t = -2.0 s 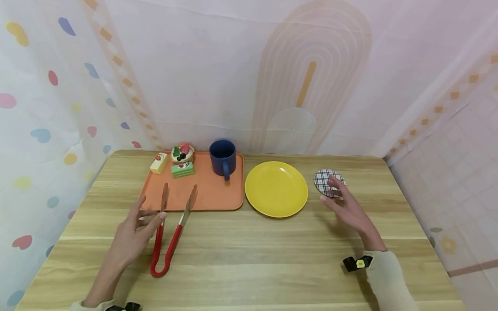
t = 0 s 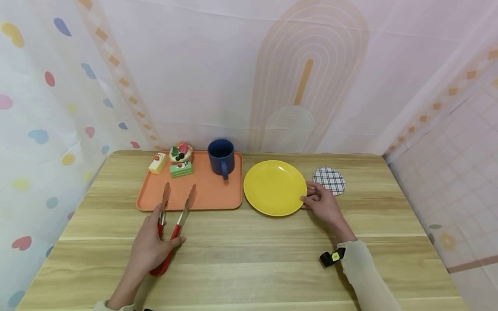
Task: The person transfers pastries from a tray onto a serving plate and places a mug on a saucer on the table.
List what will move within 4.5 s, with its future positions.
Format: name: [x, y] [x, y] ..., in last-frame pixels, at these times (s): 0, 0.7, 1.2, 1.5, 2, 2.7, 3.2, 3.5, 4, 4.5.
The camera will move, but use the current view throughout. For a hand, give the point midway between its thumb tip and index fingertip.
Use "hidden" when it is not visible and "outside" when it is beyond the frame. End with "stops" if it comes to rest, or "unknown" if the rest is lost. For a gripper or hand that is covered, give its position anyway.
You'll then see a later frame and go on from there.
metal tongs with red handles: [170, 226] [172, 219] [165, 212] [159, 208] [157, 203] [149, 193] [142, 189] stops
left hand: [163, 219] [162, 218] [157, 212] [152, 209] [149, 203] [141, 195] [134, 190] stops

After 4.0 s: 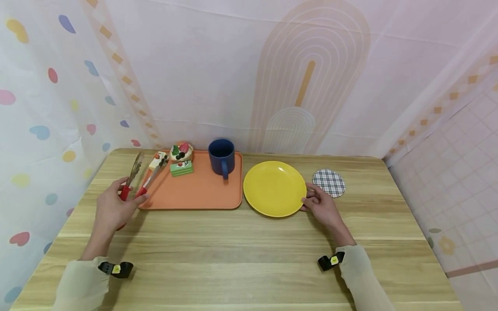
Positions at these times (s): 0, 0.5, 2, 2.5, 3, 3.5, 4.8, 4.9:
metal tongs with red handles: [137, 186] [139, 186] [141, 183] [140, 183] [139, 182] [139, 179] [147, 172] [149, 171]
yellow cake slice with white top: [157, 161] [157, 161] [157, 161] [157, 161] [157, 160] [156, 155] [169, 143] [171, 142]
left hand: [129, 185] [131, 186] [134, 186] [133, 187] [133, 187] [131, 184] [139, 176] [141, 175]

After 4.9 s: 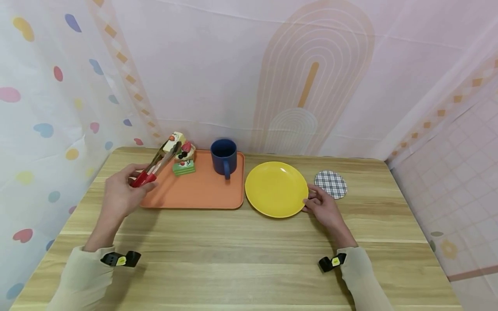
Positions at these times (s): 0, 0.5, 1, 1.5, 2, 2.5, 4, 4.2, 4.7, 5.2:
metal tongs with red handles: [152, 170] [159, 169] [170, 170] [178, 171] [185, 172] [194, 172] [229, 177] [233, 179] [238, 183] [244, 186]
yellow cake slice with white top: [174, 142] [182, 141] [194, 142] [203, 143] [210, 145] [218, 145] [254, 157] [256, 159] [260, 164] [264, 170]
left hand: [144, 174] [151, 173] [160, 174] [168, 175] [175, 175] [183, 175] [219, 182] [222, 183] [227, 188] [232, 189]

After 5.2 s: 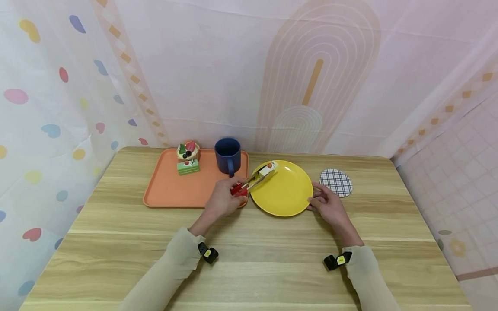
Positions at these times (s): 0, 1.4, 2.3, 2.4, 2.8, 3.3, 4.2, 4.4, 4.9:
metal tongs with red handles: [248, 185] [252, 188] [249, 190] [248, 190] [243, 191] [233, 192] [215, 189] [211, 189] [197, 189]
left hand: [236, 188] [239, 191] [238, 194] [237, 194] [232, 196] [223, 196] [205, 192] [201, 192] [189, 192]

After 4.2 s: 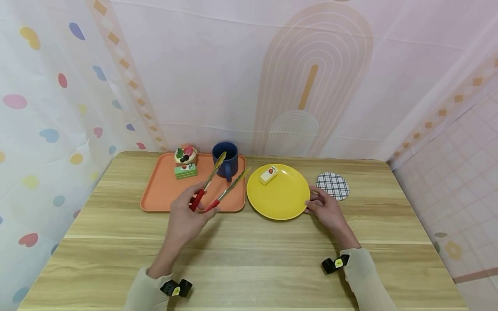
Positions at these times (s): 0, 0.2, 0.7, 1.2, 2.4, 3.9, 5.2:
metal tongs with red handles: [212, 193] [208, 193] [195, 193] [183, 195] [162, 196] [164, 192] [171, 194]
left hand: [203, 195] [198, 195] [187, 195] [176, 196] [154, 199] [155, 196] [160, 200]

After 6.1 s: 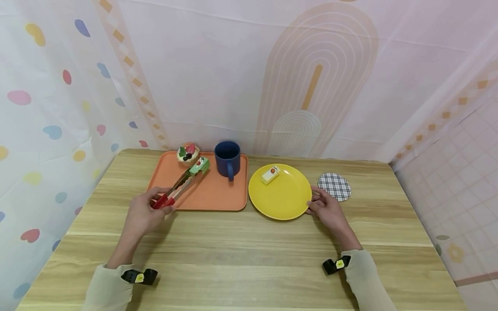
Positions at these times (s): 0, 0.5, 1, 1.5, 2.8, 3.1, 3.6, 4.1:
metal tongs with red handles: [174, 192] [174, 189] [175, 186] [173, 184] [183, 180] [190, 179] [199, 180] [210, 179]
green layered cake slice: [199, 166] [201, 162] [203, 158] [203, 156] [214, 151] [221, 151] [230, 152] [242, 153]
left hand: [162, 198] [163, 196] [164, 192] [162, 190] [173, 187] [178, 186] [187, 184] [199, 185]

